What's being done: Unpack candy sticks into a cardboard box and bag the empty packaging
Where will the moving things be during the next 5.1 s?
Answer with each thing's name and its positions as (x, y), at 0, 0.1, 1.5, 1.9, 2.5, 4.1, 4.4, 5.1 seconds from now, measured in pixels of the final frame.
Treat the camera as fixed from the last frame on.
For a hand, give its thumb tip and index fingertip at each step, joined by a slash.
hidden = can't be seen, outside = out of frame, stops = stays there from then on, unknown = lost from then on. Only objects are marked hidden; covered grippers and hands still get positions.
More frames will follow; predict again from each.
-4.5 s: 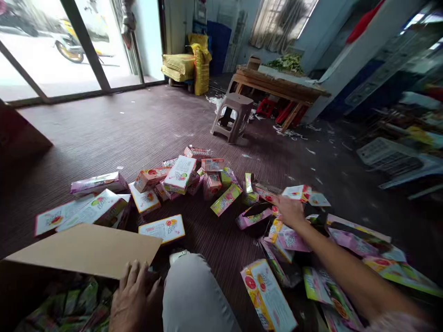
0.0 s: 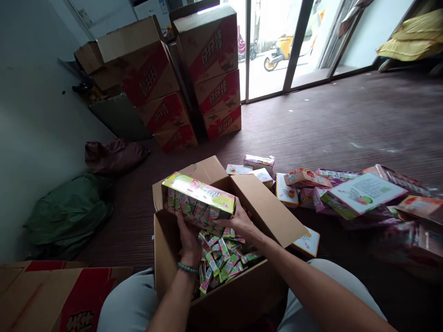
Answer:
green and pink guava candy box: (198, 200) (202, 205) (210, 204) (214, 205) (215, 207) (208, 214) (204, 232) (272, 179)
right hand: (216, 222)/(223, 197) (224, 218)/(225, 193) (235, 206)/(239, 182) (235, 204)/(239, 183) (248, 197)/(247, 180) (254, 198)/(240, 192) (244, 205)/(232, 201) (315, 187)/(321, 172)

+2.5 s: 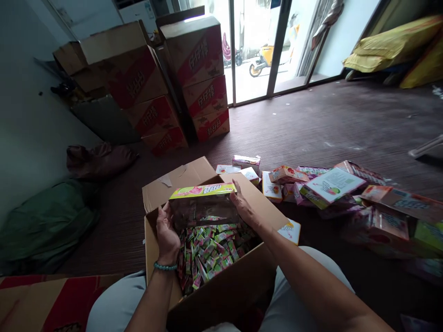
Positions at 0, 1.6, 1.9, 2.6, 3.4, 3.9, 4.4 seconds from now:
green and pink guava candy box: (203, 203) (197, 209) (193, 226) (251, 173) hidden hidden hidden
pink and yellow grapefruit candy box: (291, 231) (291, 231) (291, 231) (291, 231) (291, 231) (290, 219) (272, 181)
left hand: (157, 208)/(171, 200) (193, 210)/(197, 209) unknown
right hand: (231, 191)/(232, 176) (236, 192)/(225, 188) (228, 198)/(219, 197) (285, 178)/(291, 165) (297, 248)/(301, 225) (291, 236)/(294, 218) (277, 192)/(264, 177)

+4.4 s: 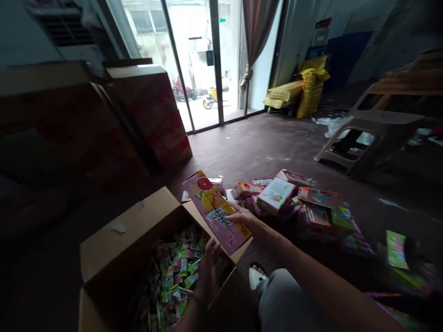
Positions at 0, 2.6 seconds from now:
pink and yellow grapefruit candy box: (216, 212) (116, 269)
left hand: (195, 239)/(208, 231) (95, 282)/(113, 261)
right hand: (228, 218)/(218, 203) (148, 288)/(153, 243)

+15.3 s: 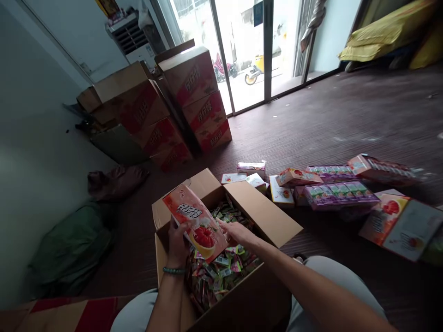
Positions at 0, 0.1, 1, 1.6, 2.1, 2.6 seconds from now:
peach and red pomegranate candy box: (195, 222) (198, 229) (201, 252) (199, 248) (200, 248) (195, 247)
left hand: (192, 222)/(184, 210) (194, 226)/(185, 213) (190, 241)/(196, 234) (192, 238)/(193, 231) (194, 238)/(192, 227) (190, 235)/(191, 227)
right hand: (217, 218)/(222, 236) (216, 216)/(223, 230) (204, 221)/(202, 226) (203, 223)/(211, 226) unknown

